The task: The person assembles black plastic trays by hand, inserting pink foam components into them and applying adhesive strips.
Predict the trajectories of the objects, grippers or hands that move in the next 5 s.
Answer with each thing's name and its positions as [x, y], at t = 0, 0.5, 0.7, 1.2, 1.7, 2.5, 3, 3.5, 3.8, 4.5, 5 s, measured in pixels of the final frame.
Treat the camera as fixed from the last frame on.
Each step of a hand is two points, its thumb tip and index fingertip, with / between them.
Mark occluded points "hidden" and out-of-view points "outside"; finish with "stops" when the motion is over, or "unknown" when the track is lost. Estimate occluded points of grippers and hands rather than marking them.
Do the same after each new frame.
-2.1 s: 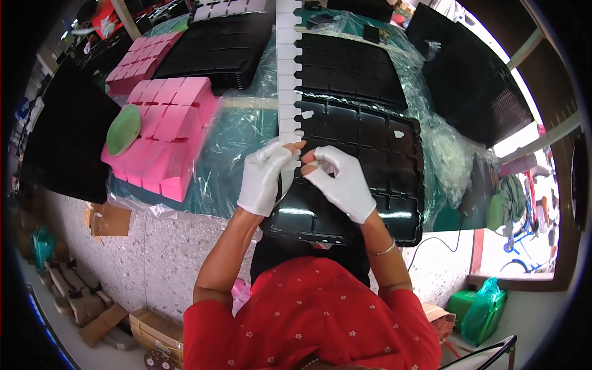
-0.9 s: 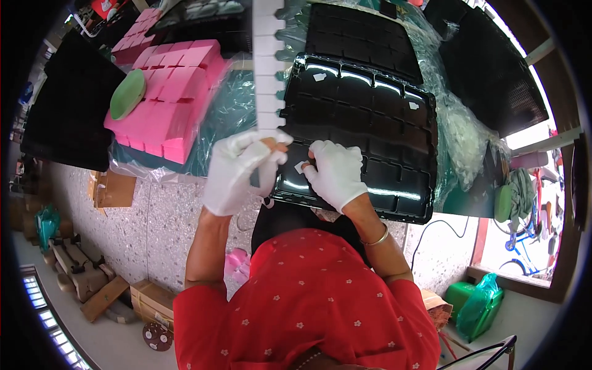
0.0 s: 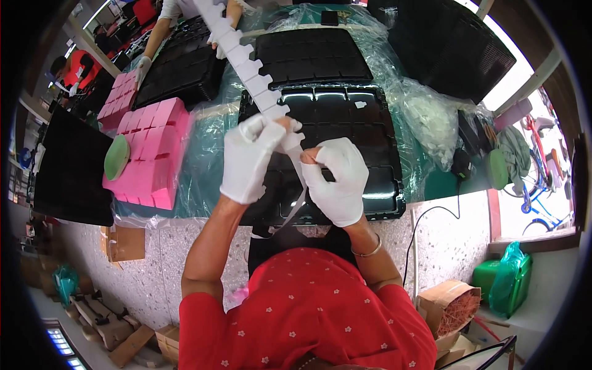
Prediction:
white adhesive tab strip: [257, 88] [225, 100] [226, 103] [152, 94] [224, 112] stops
small white adhesive tab: [298, 152] [373, 187] stops
left hand: [282, 126]/[289, 114] [264, 141]/[272, 146] [270, 151]/[278, 155] [165, 138]/[164, 132] [255, 201]/[254, 189] [264, 191]/[264, 184] [263, 197]/[263, 191] [267, 220]/[263, 202] [270, 228]/[259, 207] [270, 229]/[261, 205] [275, 231]/[267, 209]
right hand: [307, 159]/[311, 153] [381, 188]/[385, 187] [380, 190]/[385, 190] [389, 192]/[391, 185] [393, 199]/[395, 191] [292, 189]/[287, 182] [284, 186]/[279, 182] [276, 190]/[277, 187] [273, 192]/[273, 188] [280, 194]/[277, 187] [278, 189]/[275, 186]

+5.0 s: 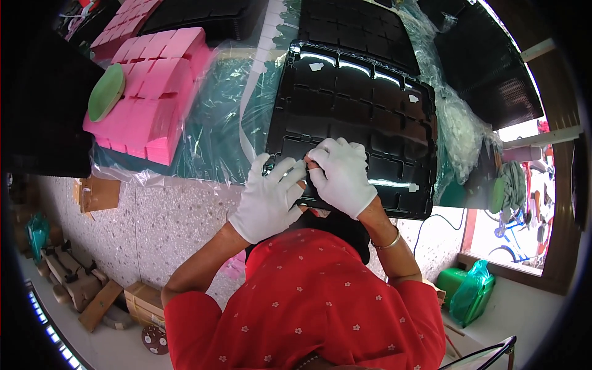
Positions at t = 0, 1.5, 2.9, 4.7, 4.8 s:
left hand: [300, 211]/[297, 185] [346, 214]/[357, 198] [393, 203]/[401, 193] [404, 106]/[406, 97] [403, 99]/[405, 95]
right hand: [315, 164]/[312, 161] [436, 176]/[437, 168] [410, 189]/[412, 188] [409, 103]/[405, 101] [411, 105]/[406, 104]

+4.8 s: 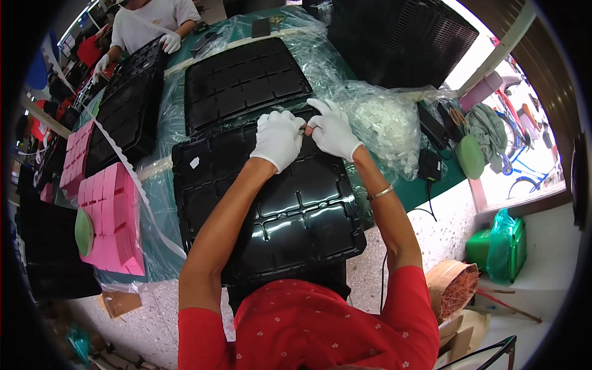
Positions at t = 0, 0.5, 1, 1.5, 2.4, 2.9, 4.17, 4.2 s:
left hand: [298, 133]/[300, 126] [299, 133]/[298, 129] [295, 137]/[296, 132] [301, 162]/[305, 146] [274, 192]/[271, 168] [202, 189]/[194, 175] [219, 195]/[207, 173] [220, 199]/[209, 177]
right hand: [314, 130]/[310, 132] [313, 132]/[308, 131] [307, 134]/[306, 130] [308, 130]/[305, 130] [361, 109]/[358, 104] [234, 152]/[229, 149] [214, 153]/[216, 153] [213, 154]/[215, 153]

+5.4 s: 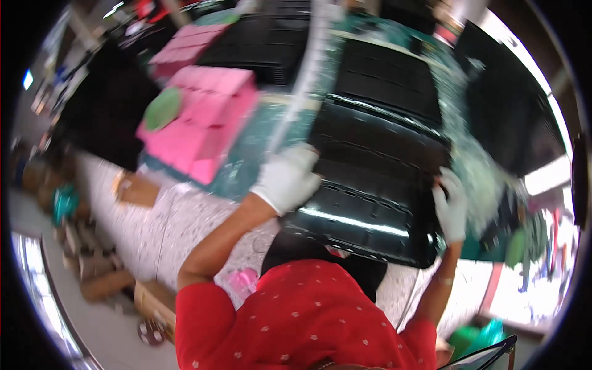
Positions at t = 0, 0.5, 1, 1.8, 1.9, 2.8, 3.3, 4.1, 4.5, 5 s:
green plastic dish: [163, 108] [153, 115] [167, 111] [144, 132] [146, 131] [144, 122] [165, 111] stops
pink foam sheet: [199, 111] [199, 111] [191, 109] [189, 115] [188, 114] [194, 95] [214, 46] [377, 185] [369, 196] [371, 184]
left hand: [318, 175]/[313, 155] [171, 134]/[169, 124] [173, 131]/[174, 128] [151, 157]/[150, 153] [153, 157]/[151, 153] [152, 147]/[150, 140] [194, 115]/[208, 103] [306, 196]/[312, 192] [303, 165]/[306, 159] [319, 146]/[316, 131]
right hand: [439, 189]/[439, 182] [259, 169]/[257, 160] [211, 119]/[215, 114] [218, 116]/[220, 113] [218, 114]/[220, 112] [220, 37]/[216, 33] [244, 43]/[228, 34] [464, 198]/[463, 192] [439, 206]/[435, 202] [422, 191]/[424, 187]

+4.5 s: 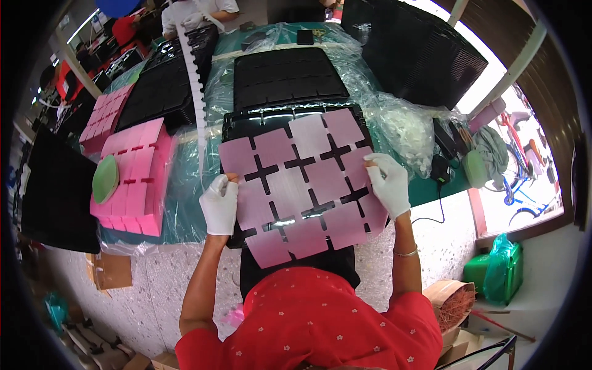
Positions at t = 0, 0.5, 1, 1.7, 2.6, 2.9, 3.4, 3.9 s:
pink foam sheet: [301, 185] [302, 174] [299, 170] [300, 168] [300, 169] [299, 172] [301, 168] [296, 173]
left hand: [232, 182]/[233, 175] [242, 160]/[235, 149] [242, 159]/[236, 143] [243, 159]/[238, 141] [240, 161]/[236, 144] [237, 161]/[235, 142] stops
right hand: [373, 166]/[368, 164] [353, 160]/[354, 156] [352, 160]/[354, 157] [352, 160]/[355, 157] [354, 161]/[355, 157] [391, 160]/[392, 154] [374, 181]/[369, 171] [381, 174]/[378, 164]

